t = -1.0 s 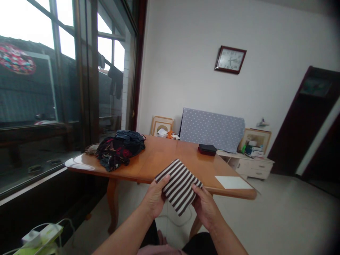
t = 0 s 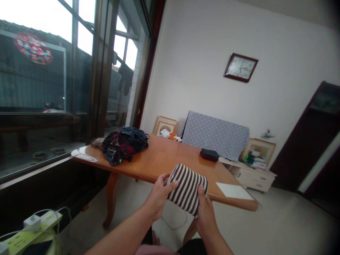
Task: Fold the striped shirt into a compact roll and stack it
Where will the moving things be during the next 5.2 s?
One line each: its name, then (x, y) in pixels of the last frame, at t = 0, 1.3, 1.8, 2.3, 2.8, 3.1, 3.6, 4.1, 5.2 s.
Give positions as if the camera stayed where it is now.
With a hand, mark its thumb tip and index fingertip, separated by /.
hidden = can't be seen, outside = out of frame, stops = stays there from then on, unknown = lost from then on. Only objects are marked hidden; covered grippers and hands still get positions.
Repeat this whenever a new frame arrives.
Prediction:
brown and white striped shirt: (188, 188) (182, 191) (182, 193) (184, 192) (180, 191) (178, 190) (186, 188) (182, 187) (185, 192)
left hand: (176, 180)/(173, 175) (173, 172)/(175, 174) (171, 171)/(174, 172) (174, 171)/(176, 176) (170, 169)/(171, 173) (167, 168)/(173, 178) (175, 179)/(180, 181) (177, 186)/(175, 180) (174, 196)/(183, 181)
right hand: (199, 190)/(196, 183) (201, 180)/(194, 178) (204, 182)/(195, 179) (206, 182)/(198, 180) (192, 194)/(186, 184) (191, 194)/(186, 188) (198, 189)/(192, 189) (193, 196)/(188, 192) (198, 192)/(193, 194)

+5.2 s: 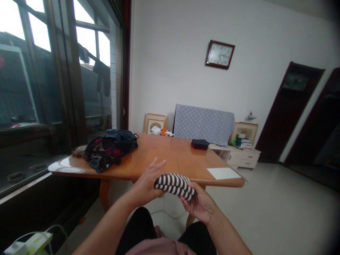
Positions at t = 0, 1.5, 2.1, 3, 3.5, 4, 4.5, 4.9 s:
brown and white striped shirt: (175, 185) (176, 201) (174, 203) (174, 203) (168, 213) (165, 199) (163, 198) (160, 199)
left hand: (164, 191)/(171, 175) (164, 205)/(166, 186) (167, 195)/(163, 189) (166, 185)/(164, 179) (176, 213)/(179, 196) (165, 193)/(169, 180) (159, 195)/(166, 179) (161, 200)/(168, 181)
right hand: (187, 182)/(184, 185) (188, 192)/(187, 188) (187, 194)/(186, 190) (187, 186)/(185, 180) (174, 201)/(174, 183) (188, 200)/(187, 175) (184, 202)/(179, 188) (179, 203)/(177, 192)

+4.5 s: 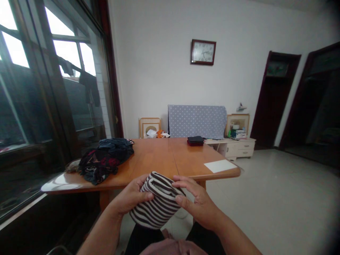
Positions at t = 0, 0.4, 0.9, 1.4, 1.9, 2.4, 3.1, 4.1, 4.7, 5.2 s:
brown and white striped shirt: (157, 200) (155, 202) (154, 205) (157, 207) (153, 210) (152, 206) (154, 206) (159, 202) (162, 207) (157, 208)
left hand: (153, 198)/(160, 181) (156, 203)/(162, 183) (157, 204)/(164, 186) (157, 207)/(163, 191) (153, 209)/(159, 193) (154, 205)/(160, 189) (154, 201)/(160, 188) (156, 194)/(162, 180) (160, 195)/(163, 185) (164, 200)/(164, 189)
right hand: (178, 200)/(173, 188) (174, 202)/(171, 191) (172, 205)/(171, 201) (174, 204)/(171, 201) (174, 209)/(173, 211) (173, 207)/(177, 215) (177, 210)/(177, 217) (172, 204)/(170, 193) (176, 190)/(172, 183) (173, 199)/(170, 201)

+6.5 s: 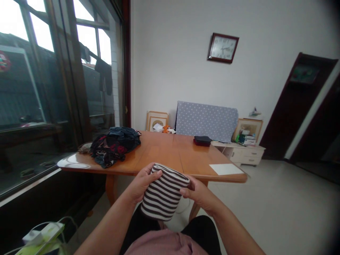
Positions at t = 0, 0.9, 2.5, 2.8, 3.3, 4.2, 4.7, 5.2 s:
brown and white striped shirt: (164, 193) (163, 182) (185, 168) (177, 176) (177, 183) (181, 188) (179, 165) (191, 155)
left hand: (162, 172)/(164, 169) (155, 165)/(159, 168) (171, 175)/(172, 168) (166, 169)/(175, 170) (173, 183)/(175, 171) (177, 180)/(178, 169) (173, 161)/(172, 159) (176, 144)/(187, 152)
right hand: (182, 190)/(176, 176) (181, 180)/(173, 183) (197, 174)/(193, 170) (188, 183)/(185, 175) (191, 183)/(188, 172) (191, 179)/(190, 170) (183, 177)/(178, 174) (199, 160)/(196, 159)

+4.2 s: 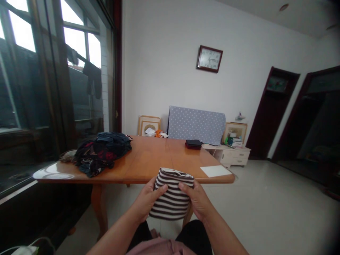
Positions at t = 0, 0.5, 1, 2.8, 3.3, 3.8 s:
brown and white striped shirt: (172, 194) (171, 170) (182, 160) (198, 134) (197, 136) (197, 137)
left hand: (168, 186)/(169, 175) (164, 166)/(164, 165) (167, 149)/(178, 157) (196, 133)/(194, 133) unknown
right hand: (182, 184)/(181, 175) (175, 183)/(170, 180) (190, 164)/(187, 163) (192, 153)/(192, 154) stops

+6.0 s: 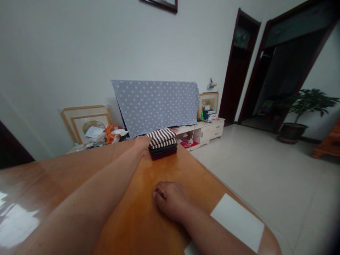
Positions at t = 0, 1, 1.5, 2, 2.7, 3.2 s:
left hand: (153, 137)/(151, 138) (168, 143)/(171, 133) (170, 146)/(173, 137) (135, 142)/(140, 148) (67, 253)/outside outside

